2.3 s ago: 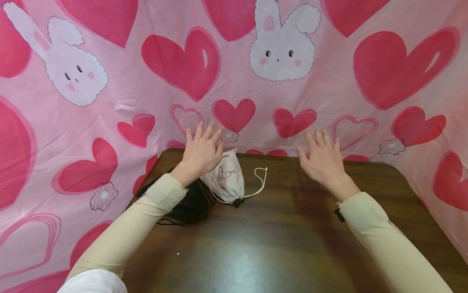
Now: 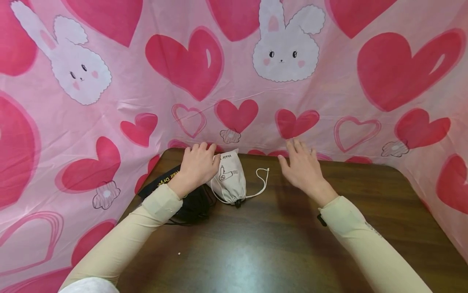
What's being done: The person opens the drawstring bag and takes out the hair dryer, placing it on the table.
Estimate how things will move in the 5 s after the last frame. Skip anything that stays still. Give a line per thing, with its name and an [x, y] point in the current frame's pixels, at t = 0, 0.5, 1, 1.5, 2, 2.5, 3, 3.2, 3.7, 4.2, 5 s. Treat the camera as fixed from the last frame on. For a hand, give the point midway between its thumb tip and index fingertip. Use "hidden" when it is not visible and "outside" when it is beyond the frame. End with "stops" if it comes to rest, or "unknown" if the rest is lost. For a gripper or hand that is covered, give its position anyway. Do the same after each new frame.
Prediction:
left hand: [216, 152] [215, 161] [214, 169] [214, 175] [218, 182] [218, 188] [218, 191] [219, 192] [220, 193] stops
right hand: [284, 150] [280, 155] [275, 160] [272, 164] [269, 168] [266, 173] [260, 176] [257, 179] [252, 182] [251, 189] [247, 194]

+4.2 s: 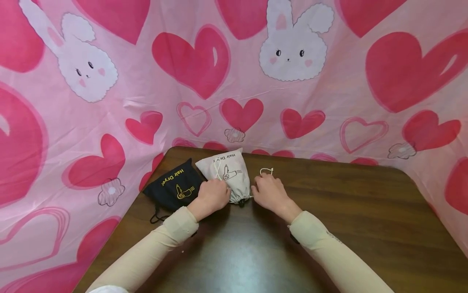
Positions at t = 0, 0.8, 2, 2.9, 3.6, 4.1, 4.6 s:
left hand: [226, 193] [226, 194] [228, 195] [230, 197] [235, 198] [239, 199] [239, 199]

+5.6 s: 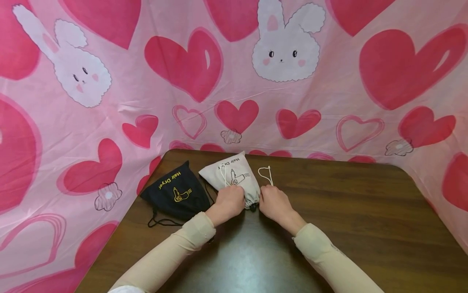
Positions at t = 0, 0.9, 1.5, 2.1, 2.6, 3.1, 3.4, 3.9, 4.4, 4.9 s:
white drawstring hair dryer bag: [236, 179] [241, 181] [244, 182] stops
left hand: [241, 202] [245, 205] [248, 207] [247, 208] [240, 196] [226, 191] [220, 201] [244, 214] [249, 216] [251, 214]
right hand: [263, 199] [267, 203] [271, 206] stops

